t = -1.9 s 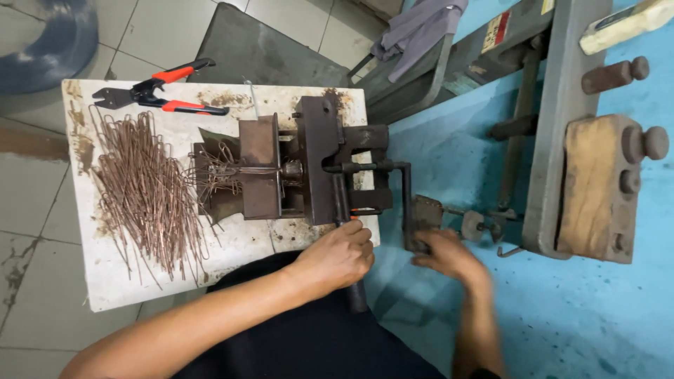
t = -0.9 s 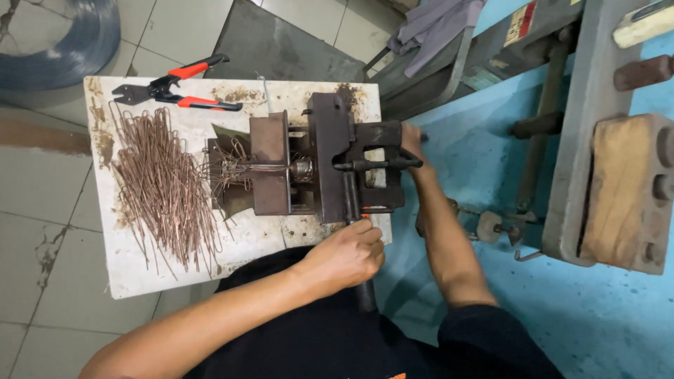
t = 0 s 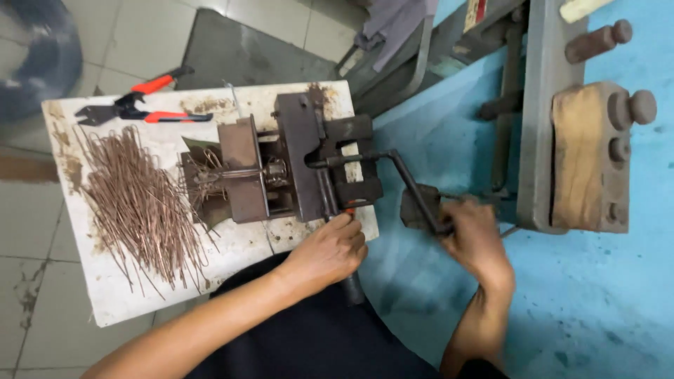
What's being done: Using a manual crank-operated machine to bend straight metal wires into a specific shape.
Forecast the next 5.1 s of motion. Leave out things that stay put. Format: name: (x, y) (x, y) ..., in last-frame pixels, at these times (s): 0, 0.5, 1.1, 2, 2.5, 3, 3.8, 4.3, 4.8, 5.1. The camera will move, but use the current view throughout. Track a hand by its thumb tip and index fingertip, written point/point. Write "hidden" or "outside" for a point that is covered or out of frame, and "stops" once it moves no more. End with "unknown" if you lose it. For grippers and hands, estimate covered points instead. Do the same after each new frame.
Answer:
black metal crank handle: (411, 185) (379, 164) (387, 157) (393, 154) stops
hinged clamp lever with black handle: (326, 189) (339, 158) outside stops
hairpin-shaped copper wire: hidden hidden hidden hidden hidden hidden hidden hidden (135, 126) (83, 114)
left hand: (359, 241)/(353, 251) (368, 200)/(340, 220) (287, 139)/(291, 131) (190, 213)/(189, 199) (186, 198)/(160, 196) (168, 203)/(179, 205) (133, 168)/(125, 160) (149, 148)/(141, 142) (147, 129)/(136, 118) (86, 109)/(71, 102)
right hand: (433, 238)/(438, 226) (388, 178)/(379, 165) (408, 137)/(401, 137) (206, 212)/(193, 180) (213, 205)/(189, 193) (210, 206)/(189, 194) (208, 211)/(189, 197) (207, 206)/(192, 194) (207, 205)/(193, 195) (202, 210)/(188, 190)

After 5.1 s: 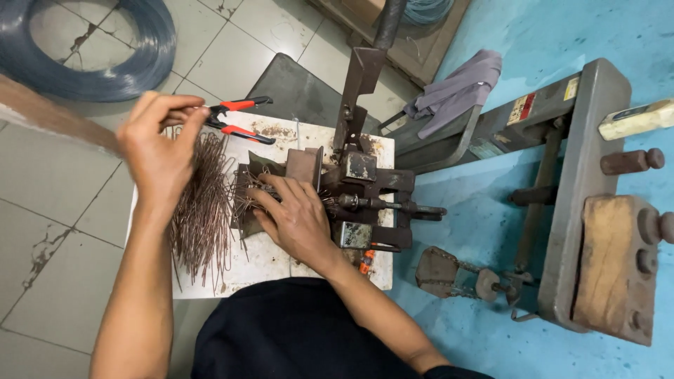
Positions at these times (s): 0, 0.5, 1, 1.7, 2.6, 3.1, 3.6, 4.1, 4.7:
hairpin-shaped copper wire: (202, 114) (270, 170) (313, 195) (302, 191) (319, 195) (328, 197) (330, 206) stops
left hand: (204, 111)/(199, 103) (237, 162)/(230, 149) (293, 198)/(296, 194) (272, 204)/(283, 187) (300, 226)/(318, 204) (306, 227)/(321, 202) (308, 224)/(318, 204) (319, 219)/(319, 201) (309, 216)/(326, 197)
right hand: (256, 213)/(251, 193) (300, 199)/(305, 174) (337, 211)/(334, 201) (330, 203)/(325, 200) (326, 223)/(337, 196) (344, 221)/(357, 205) (330, 239)/(351, 224) (307, 287)/(310, 271) (435, 205)/(441, 200)

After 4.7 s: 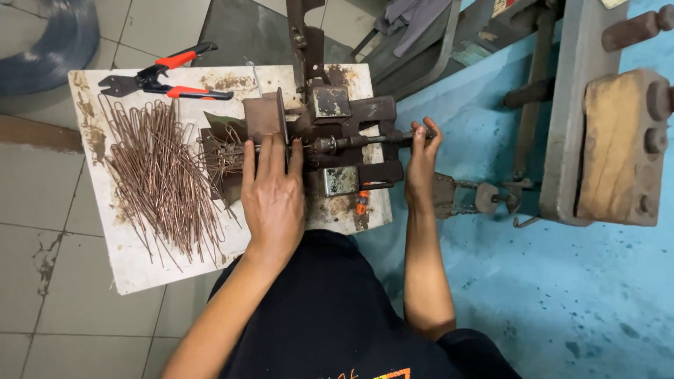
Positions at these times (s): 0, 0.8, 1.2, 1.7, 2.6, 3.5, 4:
black metal crank handle: (413, 136) (406, 135) (418, 154) (429, 143) (447, 157) (452, 123) (399, 97)
hinged clamp lever with black handle: (302, 17) (302, 17) (302, 17) (302, 17) outside (352, 169) (372, 195)
hairpin-shaped copper wire: (303, 153) (304, 151) hidden hidden (290, 172) stops
left hand: (283, 169)/(297, 144) (280, 173)/(291, 124) (277, 174)/(288, 121) (286, 172)/(292, 118) outside (387, 235)/(371, 228) (398, 230)/(376, 239)
right hand: (422, 127)/(428, 120) (423, 132)/(412, 122) (416, 168)/(415, 160) (447, 157)/(443, 152) (457, 179)/(453, 172) (469, 121)/(461, 90) (402, 67)/(403, 44)

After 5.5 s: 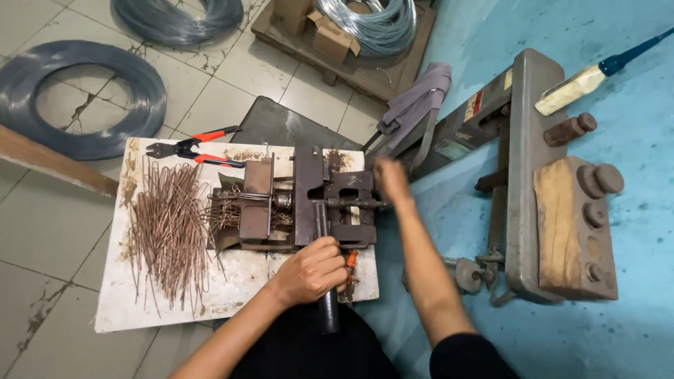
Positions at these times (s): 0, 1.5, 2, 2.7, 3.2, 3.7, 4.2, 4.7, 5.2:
black metal crank handle: (379, 196) (382, 218) (413, 227) (386, 208) (404, 235) (390, 177) (384, 229) (414, 194) (386, 197)
left hand: (357, 282)/(340, 277) (356, 279)/(336, 283) (354, 271)/(341, 280) (354, 274)/(338, 278) (353, 268)/(338, 278) (355, 280)/(344, 281) (349, 287)/(340, 282) (356, 276)/(342, 281) (354, 280)/(343, 278)
right hand: (378, 174)/(377, 167) (379, 243)/(376, 241) (443, 261)/(434, 244) (376, 198)/(372, 194) (430, 290)/(427, 280) (392, 152)/(389, 139) (380, 273)/(380, 267) (447, 196)/(444, 178) (377, 183)/(372, 176)

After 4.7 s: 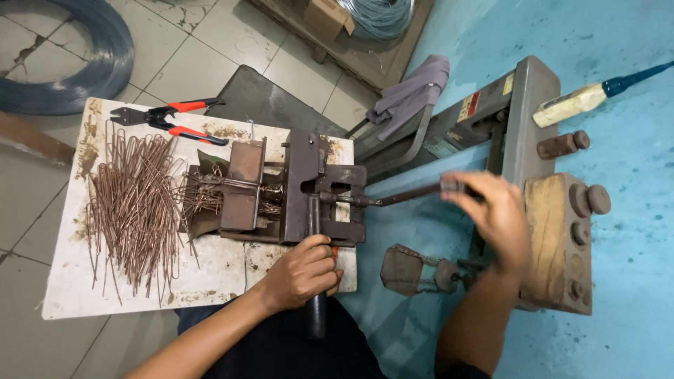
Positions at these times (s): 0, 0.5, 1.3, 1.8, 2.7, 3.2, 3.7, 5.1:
black metal crank handle: (411, 194) (372, 188) (369, 214) (389, 215) (375, 202) stops
hinged clamp lever with black handle: (313, 214) (311, 207) (313, 209) (331, 74) (297, 45) stops
hairpin-shaped copper wire: hidden hidden hidden hidden hidden hidden (261, 186) (231, 183)
left hand: (344, 276)/(328, 279) (342, 280)/(328, 276) (339, 264)/(311, 274) (383, 187)/(379, 143) (209, 212)/(207, 205) (179, 206)/(176, 195) (189, 210)/(186, 199) (231, 195)/(239, 194)
right hand: (444, 199)/(443, 179) (363, 172)/(359, 165) (376, 224)/(370, 207) (384, 186)/(371, 190) (246, 195)/(240, 165) (266, 193)/(257, 166) (261, 184)/(258, 171) (243, 167)/(236, 158)

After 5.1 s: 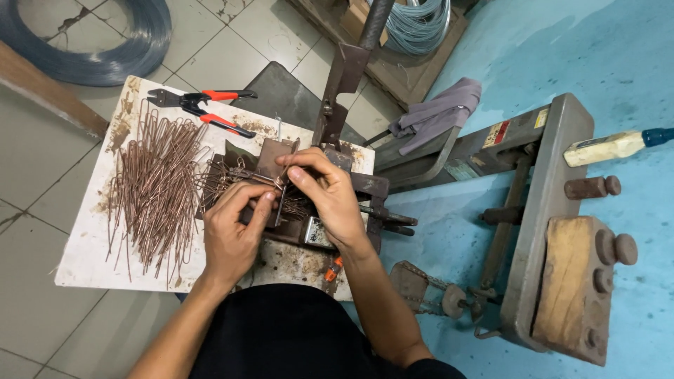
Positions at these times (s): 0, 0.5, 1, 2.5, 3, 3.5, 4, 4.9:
hairpin-shaped copper wire: (272, 184) (272, 183) (299, 187) hidden hidden hidden hidden hidden
hairpin-shaped copper wire: hidden hidden hidden hidden (183, 138) (196, 143) (191, 134) (203, 139)
left hand: (269, 195)/(277, 196) (276, 196)/(284, 199) (243, 197)/(253, 190) (187, 185)/(178, 171) (181, 145)/(173, 144) (175, 141)/(173, 141) (171, 125)/(168, 125) (184, 142)/(179, 142)
right hand: (287, 171)/(281, 161) (286, 185)/(281, 173) (305, 192)/(306, 185) (233, 202)/(231, 162) stops

